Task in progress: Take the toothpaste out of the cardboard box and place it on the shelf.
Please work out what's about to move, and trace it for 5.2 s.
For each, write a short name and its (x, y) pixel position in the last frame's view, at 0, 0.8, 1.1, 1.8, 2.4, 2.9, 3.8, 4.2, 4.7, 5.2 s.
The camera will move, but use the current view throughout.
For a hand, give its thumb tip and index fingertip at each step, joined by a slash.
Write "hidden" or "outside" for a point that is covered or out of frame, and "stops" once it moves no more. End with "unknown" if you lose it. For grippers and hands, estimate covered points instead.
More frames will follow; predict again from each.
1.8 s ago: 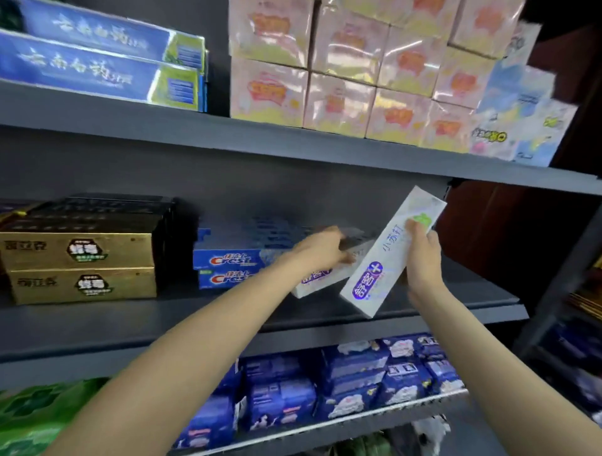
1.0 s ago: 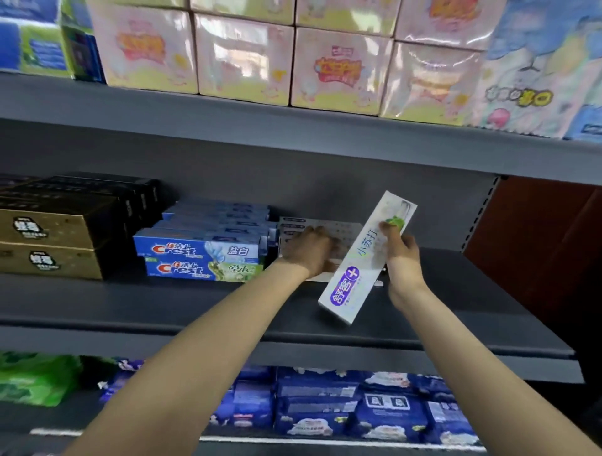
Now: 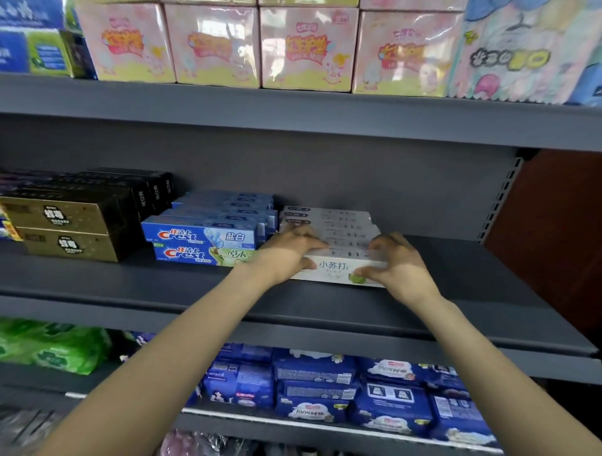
white toothpaste box with purple logo: (334, 264) (347, 256) stops
white toothpaste box with purple logo: hidden hidden hidden outside outside outside outside outside outside (77, 332)
blue and white toothpaste box: hidden hidden hidden outside outside outside outside outside outside (186, 359)
left hand: (314, 261)/(329, 238) (237, 254)/(243, 242) outside outside outside outside outside outside outside (132, 291)/(161, 308)
right hand: (355, 271)/(366, 250) (268, 275)/(269, 248) outside outside outside outside outside outside outside (182, 341)/(213, 328)

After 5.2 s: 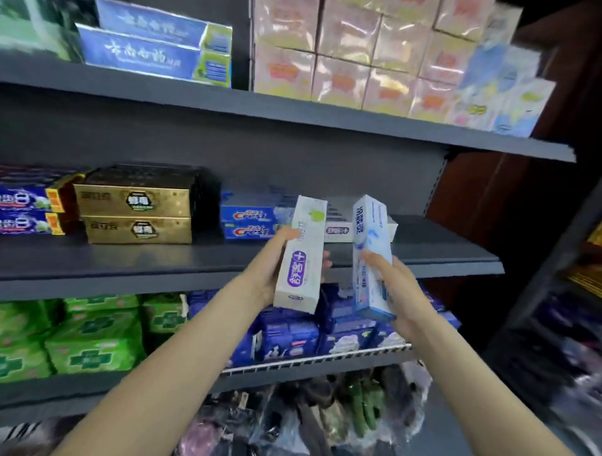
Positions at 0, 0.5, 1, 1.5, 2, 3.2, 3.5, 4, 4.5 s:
white toothpaste box with purple logo: (302, 254) (371, 224) (370, 237) stops
blue and white toothpaste box: (373, 257) (424, 214) (413, 202) (415, 198) (407, 199) (391, 208) (398, 209) stops
left hand: (303, 235)/(323, 244) (381, 220)/(378, 202) (377, 236)/(379, 217) (416, 178)/(397, 180) (406, 174)/(385, 181) (388, 201)/(383, 197) (379, 194)/(375, 190) (191, 306)/(185, 309) outside
right hand: (363, 250)/(361, 250) (425, 206)/(418, 210) (420, 198)/(411, 201) (425, 194)/(416, 204) (418, 207)/(422, 203) (406, 203)/(399, 197) (390, 200)/(381, 199) (221, 294)/(208, 292) outside

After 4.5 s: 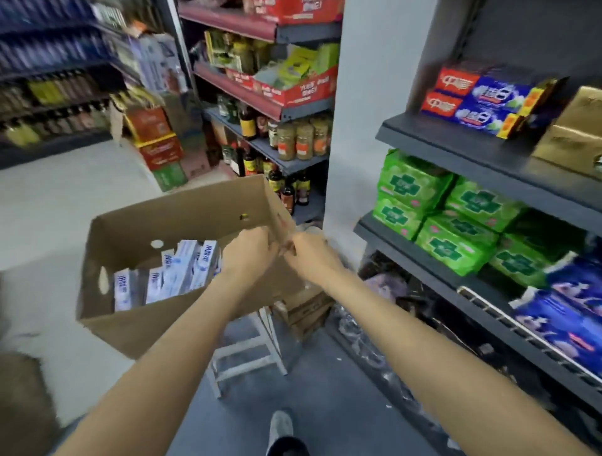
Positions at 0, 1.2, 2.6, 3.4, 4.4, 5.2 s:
blue and white toothpaste box: hidden (168, 250) outside hidden hidden hidden
blue and white toothpaste box: hidden (208, 259) outside hidden hidden outside
left hand: (275, 240)/(267, 242) (174, 254)/(183, 236) outside unknown
right hand: (288, 248)/(289, 259) (202, 257)/(214, 248) outside unknown

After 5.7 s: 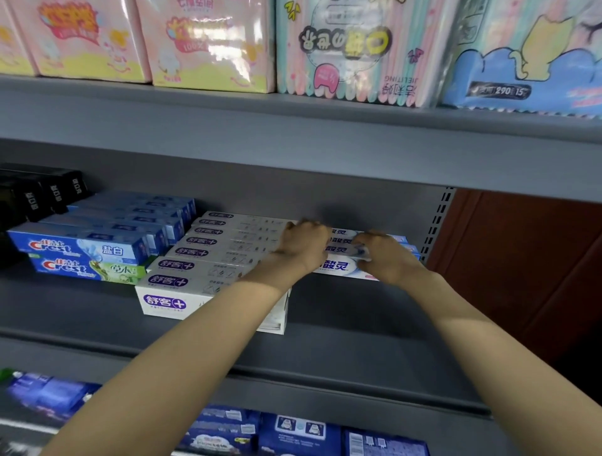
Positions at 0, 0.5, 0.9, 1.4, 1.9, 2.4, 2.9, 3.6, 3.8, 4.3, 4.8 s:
left hand: (322, 244)/(327, 230) (156, 267)/(159, 260) outside outside outside outside outside outside outside outside outside
right hand: (359, 261)/(351, 241) (191, 266)/(183, 262) outside outside outside outside outside outside outside outside outside

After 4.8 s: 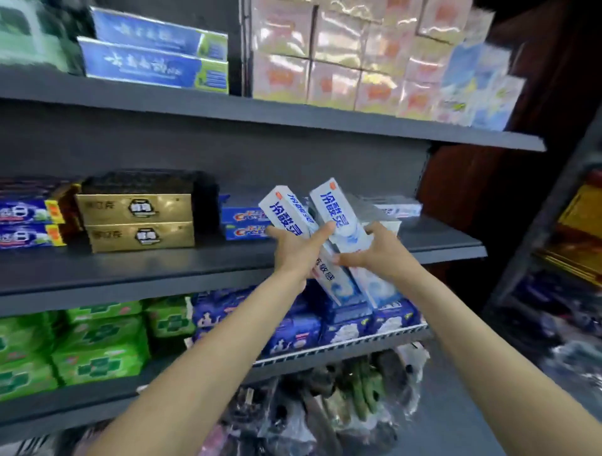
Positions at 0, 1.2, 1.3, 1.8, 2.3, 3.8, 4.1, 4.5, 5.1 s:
blue and white toothpaste box: (309, 244) (432, 196) (428, 202) (428, 196) stops
blue and white toothpaste box: (354, 243) (437, 185) (437, 187) (419, 202) (409, 214) hidden hidden hidden hidden
left hand: (333, 219)/(287, 223) (399, 200)/(384, 195) (392, 209)/(377, 202) (384, 197)/(382, 202) (389, 205)/(383, 206) outside outside unknown
right hand: (327, 259)/(350, 237) (429, 192)/(424, 180) (428, 193)/(424, 184) (424, 212)/(413, 200) (409, 220)/(397, 203) outside outside unknown

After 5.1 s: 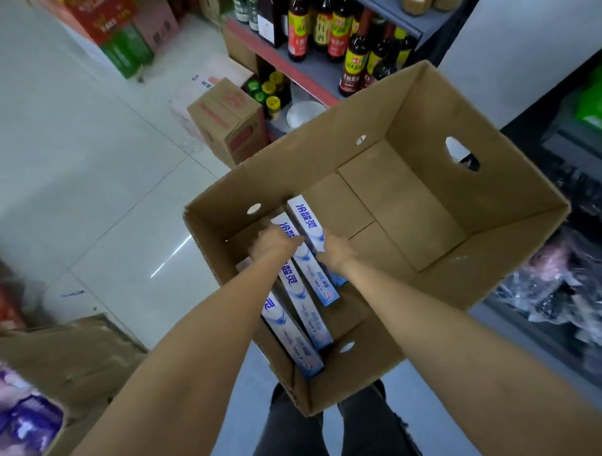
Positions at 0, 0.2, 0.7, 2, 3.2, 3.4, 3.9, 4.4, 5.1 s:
blue and white toothpaste box: (306, 260) (303, 257) (467, 196) hidden outside outside outside outside hidden
blue and white toothpaste box: (315, 235) (325, 242) (515, 186) hidden hidden hidden hidden hidden hidden
left hand: (303, 237)/(279, 235) (307, 229)/(285, 231) (490, 149)/(456, 152) unknown
right hand: (316, 252)/(321, 237) (317, 252)/(326, 240) (517, 184)/(509, 180) unknown

